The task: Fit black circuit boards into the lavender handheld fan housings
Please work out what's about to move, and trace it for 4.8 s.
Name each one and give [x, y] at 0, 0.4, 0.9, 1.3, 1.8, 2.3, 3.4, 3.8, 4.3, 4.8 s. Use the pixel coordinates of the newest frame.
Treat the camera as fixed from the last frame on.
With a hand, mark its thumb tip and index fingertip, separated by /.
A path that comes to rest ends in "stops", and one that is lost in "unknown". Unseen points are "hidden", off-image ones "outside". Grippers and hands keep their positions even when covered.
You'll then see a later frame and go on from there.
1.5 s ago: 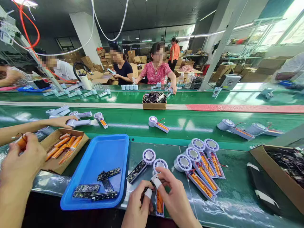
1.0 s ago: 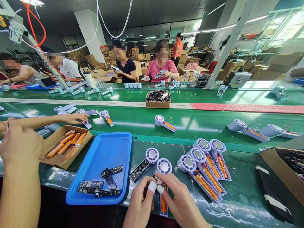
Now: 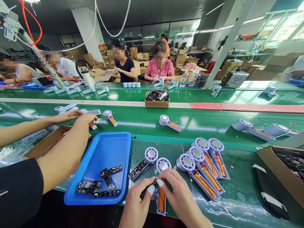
lavender fan housing with orange battery: [162, 177] [162, 177] [162, 177] [162, 177] [162, 177] [162, 177] [164, 189] [168, 184] [167, 184] [167, 180]
black circuit board: [148, 189] [147, 187] [153, 186] [151, 185] [149, 191] [148, 190] [179, 216] [193, 209] [190, 209] [188, 197]
left hand: [154, 188]/[158, 179] [153, 186]/[158, 179] [148, 193]/[158, 177] [147, 192]/[153, 172] [154, 189]/[159, 179] [153, 187]/[158, 179] [163, 182]/[164, 180] [170, 181]/[172, 182] [167, 182]/[166, 177] [168, 180]/[165, 173]
right hand: [163, 181]/[157, 179] [163, 181]/[154, 179] [167, 187]/[163, 188] [161, 179]/[160, 174] [165, 182]/[158, 181] [163, 182]/[156, 178] [170, 201]/[167, 200] [190, 188]/[180, 186] [183, 187]/[179, 187] [177, 190]/[176, 181]

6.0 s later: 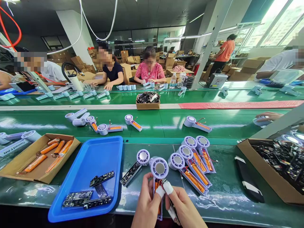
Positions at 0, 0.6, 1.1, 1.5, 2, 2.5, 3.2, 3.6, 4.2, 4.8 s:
lavender fan housing with orange battery: [159, 181] [157, 180] [156, 181] [158, 180] [157, 175] [153, 172] [157, 169] stops
black circuit board: [171, 202] [171, 192] [168, 198] [169, 191] [168, 191] [160, 193] [160, 181] [162, 178] [162, 178] [162, 181]
left hand: [162, 185]/[158, 174] [156, 179]/[155, 173] [159, 177]/[158, 176] [157, 175]/[156, 173] [157, 176]/[154, 172] [155, 175]/[151, 169] [154, 172]/[155, 167] [135, 184]/[136, 172] [136, 189]/[138, 175] [138, 186]/[138, 171]
right hand: [167, 184]/[167, 204] [171, 197]/[168, 181] [177, 209]/[171, 192] [176, 202]/[171, 182] [167, 195]/[164, 177] [168, 206]/[161, 174] [165, 194]/[163, 173] [171, 190]/[164, 171] [168, 197]/[161, 177] [166, 193]/[159, 171]

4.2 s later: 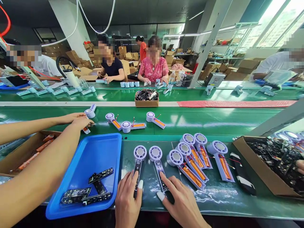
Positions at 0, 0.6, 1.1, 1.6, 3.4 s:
lavender fan housing with orange battery: [158, 165] [158, 166] [158, 166] [157, 165] [192, 112]
lavender fan housing with black circuit board: [138, 164] [139, 166] [139, 165] [140, 165] [185, 111]
left hand: [136, 186]/[138, 172] [137, 183]/[138, 168] [140, 185]/[141, 168] [141, 182]/[141, 168] unknown
right hand: [167, 193]/[160, 174] [165, 189]/[158, 168] [164, 187]/[158, 167] [162, 184]/[159, 167] [186, 117]/[189, 114]

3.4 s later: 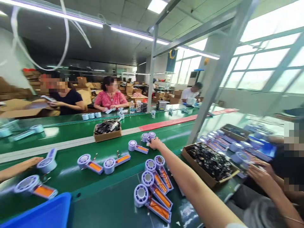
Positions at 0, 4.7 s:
lavender fan housing with orange battery: [152, 139] [153, 156]
lavender fan housing with black circuit board: [146, 139] [141, 163]
right hand: [149, 145]/[150, 141] outside

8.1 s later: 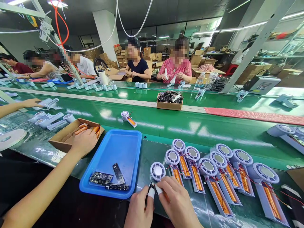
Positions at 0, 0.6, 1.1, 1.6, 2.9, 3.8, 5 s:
black circuit board: [151, 191] [151, 190] [151, 190] [148, 185] [147, 190] [150, 189] [143, 189]
left hand: [150, 192]/[154, 197] [147, 198]/[153, 201] [147, 190]/[156, 186] [146, 187]/[148, 176] [151, 182]/[153, 185] [148, 193]/[154, 184] [140, 203]/[155, 184]
right hand: [165, 189]/[157, 191] [160, 186]/[154, 190] [165, 185]/[159, 180] [174, 194]/[162, 188] [160, 193]/[149, 185] [163, 185]/[155, 184] [174, 196]/[163, 193]

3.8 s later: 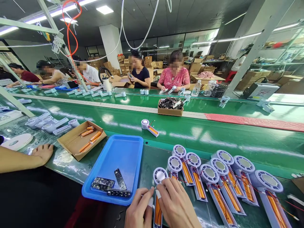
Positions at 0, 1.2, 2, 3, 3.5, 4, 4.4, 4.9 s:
black circuit board: [152, 195] [145, 195] [147, 192] [149, 198] [152, 197] [149, 201] [152, 195] [152, 193]
left hand: [149, 199]/[155, 190] [142, 210]/[156, 191] [143, 205]/[157, 190] [147, 207]/[150, 188] [146, 211]/[155, 195] [152, 202]/[156, 198] [148, 202]/[156, 190] [148, 197]/[157, 193]
right hand: [164, 191]/[156, 189] [175, 204]/[165, 201] [159, 193]/[153, 190] [161, 191]/[157, 192] [158, 193]/[157, 196] [157, 194]/[158, 196] [161, 191]/[157, 193] [161, 191]/[154, 193]

